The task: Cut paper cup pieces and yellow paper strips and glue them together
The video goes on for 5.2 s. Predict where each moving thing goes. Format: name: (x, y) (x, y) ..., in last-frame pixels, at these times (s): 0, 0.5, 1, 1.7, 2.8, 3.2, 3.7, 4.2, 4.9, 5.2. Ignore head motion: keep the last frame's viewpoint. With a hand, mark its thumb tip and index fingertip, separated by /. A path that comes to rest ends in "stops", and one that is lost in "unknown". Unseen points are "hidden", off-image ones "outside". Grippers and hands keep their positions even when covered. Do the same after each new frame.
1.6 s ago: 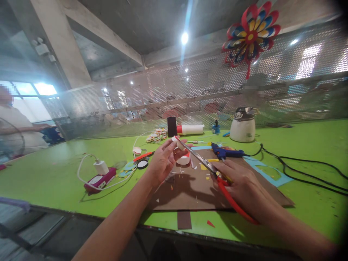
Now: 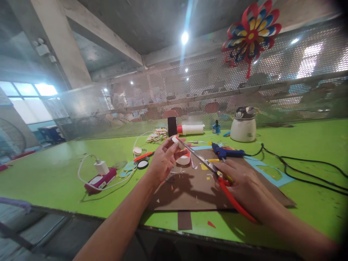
right hand: (218, 179)/(208, 167) (218, 179)/(209, 175) (218, 180)/(206, 166) (218, 180)/(206, 170) (217, 179)/(207, 168) (217, 180)/(207, 168) (217, 180)/(206, 168) (217, 180)/(206, 168) (217, 180)/(206, 169) (221, 177)/(211, 170)

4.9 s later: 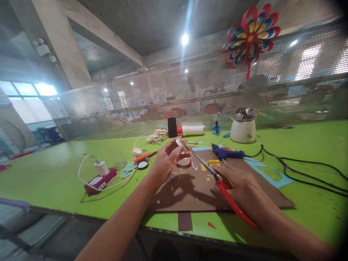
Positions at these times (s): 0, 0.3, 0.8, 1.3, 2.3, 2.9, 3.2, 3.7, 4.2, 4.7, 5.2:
scissors with red and yellow handles: (216, 178) (221, 174) (220, 171) (218, 172) (215, 176) stops
shallow white paper cup bottom: (181, 144) (182, 146) (176, 143) (172, 142) (175, 145) (178, 146) stops
left hand: (183, 147)/(184, 140) (183, 147)/(184, 142) (173, 141)/(176, 138) (166, 140)/(171, 140) (171, 140)/(178, 140) (174, 142)/(180, 143) (174, 142)/(181, 144) (174, 141)/(180, 146) (174, 141)/(180, 147) (175, 142)/(181, 144) (175, 143)/(180, 144)
right hand: (217, 181)/(206, 170) (221, 178)/(211, 171) (216, 174)/(217, 168) (220, 174)/(213, 167) (217, 178)/(209, 168) (223, 179)/(210, 169) (222, 178)/(210, 169) (220, 179)/(208, 169) (219, 180)/(209, 170) stops

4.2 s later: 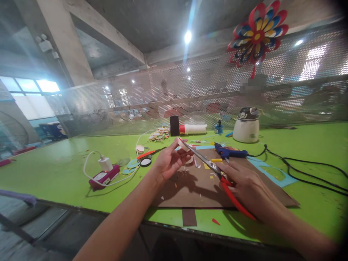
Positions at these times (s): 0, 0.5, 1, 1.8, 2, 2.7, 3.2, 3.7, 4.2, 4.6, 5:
left hand: (178, 139)/(184, 144) (180, 140)/(186, 142) (180, 140)/(185, 141) (180, 139)/(182, 137) (180, 139)/(182, 137) (183, 140)/(185, 139) (183, 140)/(184, 138) (184, 140)/(185, 138) stops

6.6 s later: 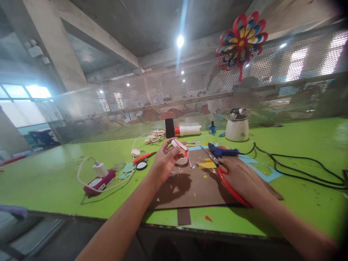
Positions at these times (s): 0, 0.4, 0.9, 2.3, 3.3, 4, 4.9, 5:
scissors with red and yellow handles: (218, 165) (217, 170) (216, 170) (216, 174) stops
shallow white paper cup bottom: (179, 146) (173, 144) (167, 141) (168, 140) (185, 149) (184, 151) (182, 147) (183, 148)
left hand: (180, 147)/(177, 139) (166, 139)/(174, 142) (162, 137)/(170, 137) (166, 139)/(166, 137) (189, 159)/(187, 140) (191, 159)/(184, 143) (186, 157)/(178, 135) (187, 158)/(179, 136)
right hand: (221, 168)/(217, 165) (223, 172)/(220, 167) (222, 171)/(221, 165) (212, 169)/(210, 170) (186, 150)/(189, 161) (192, 155)/(195, 165) (191, 149)/(186, 157) (190, 150)/(188, 158)

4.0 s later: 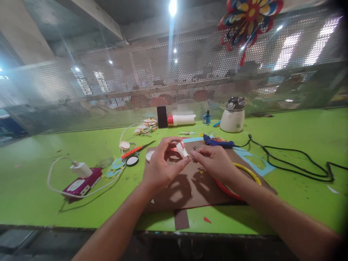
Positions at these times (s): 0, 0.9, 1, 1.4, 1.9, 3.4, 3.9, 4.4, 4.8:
scissors with red and yellow handles: (222, 179) (222, 179) (222, 179) (222, 179) (222, 179) (216, 168) (215, 167) (203, 174) (187, 183)
shallow white paper cup bottom: (182, 151) (181, 147) (182, 148) (184, 150) (186, 158) (145, 134) (145, 134) (145, 135) (140, 133)
left hand: (190, 161)/(182, 141) (186, 160)/(176, 133) (187, 161)/(178, 135) (190, 162)/(183, 137) (181, 147)/(193, 151) (137, 130)/(146, 128) (137, 130)/(148, 129) (134, 130)/(147, 130) (129, 130)/(141, 125)
right hand: (191, 153)/(193, 163) (191, 149)/(184, 159) (190, 151)/(187, 160) (192, 150)/(191, 155) (191, 154)/(187, 155) (229, 178)/(214, 160) (221, 169)/(217, 166) unknown

